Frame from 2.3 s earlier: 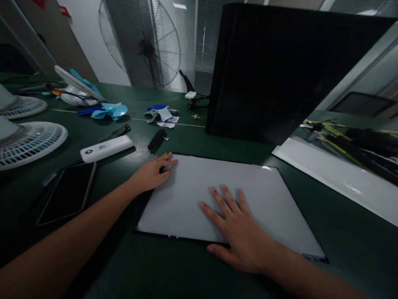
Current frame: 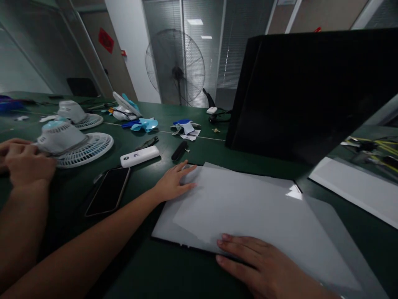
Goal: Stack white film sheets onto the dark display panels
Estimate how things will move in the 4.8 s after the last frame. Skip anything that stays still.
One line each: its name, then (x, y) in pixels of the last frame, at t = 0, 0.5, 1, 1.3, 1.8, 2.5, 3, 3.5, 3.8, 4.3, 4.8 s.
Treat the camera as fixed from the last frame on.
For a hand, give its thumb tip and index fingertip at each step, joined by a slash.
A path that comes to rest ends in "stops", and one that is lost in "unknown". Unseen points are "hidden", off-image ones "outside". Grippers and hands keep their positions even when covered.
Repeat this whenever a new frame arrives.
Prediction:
translucent film sheet: (264, 220) (256, 218) (246, 214) (242, 212) (242, 212) hidden hidden hidden hidden hidden hidden
translucent film sheet: (358, 189) (358, 189) (358, 189) (358, 189) outside (261, 215) (253, 216) stops
opaque white sheet: (359, 187) (359, 187) (359, 187) (359, 187) (359, 187) (359, 187) (359, 187) outside outside (256, 216) (273, 228)
left hand: (196, 185)/(196, 167) (196, 183)/(196, 174) (194, 181)/(193, 175) (195, 180)/(194, 173) (194, 181)/(194, 173) (195, 179)/(193, 169) (192, 182)/(194, 172) (191, 181)/(195, 172) (192, 180)/(194, 172) (197, 183)/(194, 168) (194, 180)/(191, 167)
right hand: (244, 275)/(219, 261) (269, 221)/(273, 202) (304, 195)/(306, 183) (338, 195)/(351, 194) (346, 196)/(343, 197) (239, 296)/(222, 259) (296, 198)/(295, 184) (344, 200)/(345, 202) (339, 204)/(340, 212) outside/(219, 245) (242, 274)/(239, 233)

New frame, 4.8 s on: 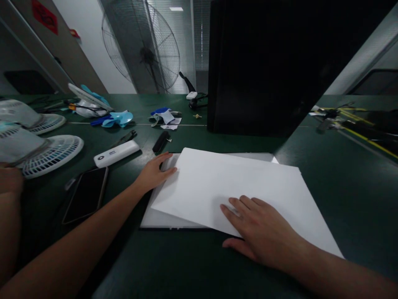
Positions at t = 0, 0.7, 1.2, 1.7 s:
opaque white sheet: (243, 195) (230, 190) (228, 191) (225, 194)
left hand: (176, 168)/(172, 156) (172, 164)/(171, 157) (173, 165)/(173, 155) (171, 162)/(174, 156)
right hand: (225, 239)/(221, 207) (225, 231)/(216, 205) (225, 233)/(215, 208) (232, 243)/(213, 238)

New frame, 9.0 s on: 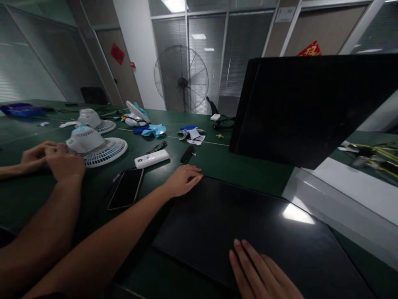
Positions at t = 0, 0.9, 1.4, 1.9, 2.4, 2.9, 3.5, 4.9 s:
black display panel: (252, 233) (255, 211) stops
frosted grey film sheet: (348, 220) (368, 227) (342, 228) (298, 224) (263, 217) (251, 214) (256, 210) hidden
translucent film sheet: (351, 218) (371, 223) (358, 228) (340, 230) (335, 224) (307, 219) (279, 211) (241, 209)
translucent film sheet: hidden hidden (392, 218) (392, 218) (392, 218) (392, 218) (392, 218) outside
left hand: (201, 178)/(203, 178) (201, 183)/(192, 167) (204, 178)/(199, 168) (212, 198)/(216, 180) (207, 195)/(204, 183) (206, 193)/(202, 178) (209, 188)/(206, 178) (202, 182)/(198, 171)

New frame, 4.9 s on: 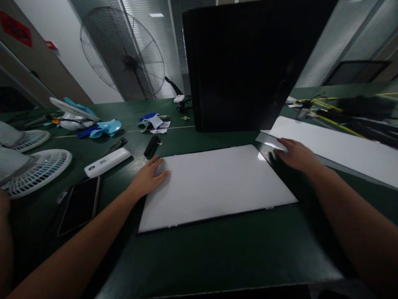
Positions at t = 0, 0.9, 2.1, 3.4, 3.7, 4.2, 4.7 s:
translucent film sheet: (330, 161) (340, 161) (213, 181) hidden hidden hidden hidden
opaque white sheet: (336, 148) (336, 148) (336, 148) (220, 181) (213, 184) stops
right hand: (274, 149)/(277, 142) (292, 141)/(298, 142) (249, 160)/(250, 156) (221, 215)/(211, 208) (217, 225)/(207, 211) (215, 225)/(201, 205) (220, 230)/(210, 221)

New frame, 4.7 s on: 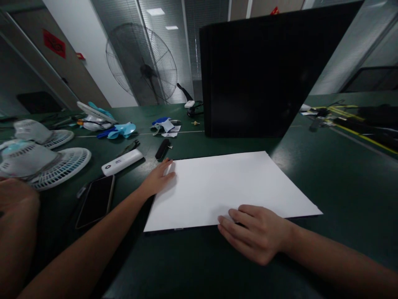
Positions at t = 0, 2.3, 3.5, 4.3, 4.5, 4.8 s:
black display panel: (226, 189) (239, 173) hidden hidden hidden hidden
opaque white sheet: (226, 188) (238, 170) hidden hidden (353, 154) (353, 154)
left hand: (174, 172)/(174, 163) (178, 177)/(184, 162) (181, 177)/(185, 167) stops
right hand: (231, 238)/(221, 228) (253, 191)/(248, 190) unknown

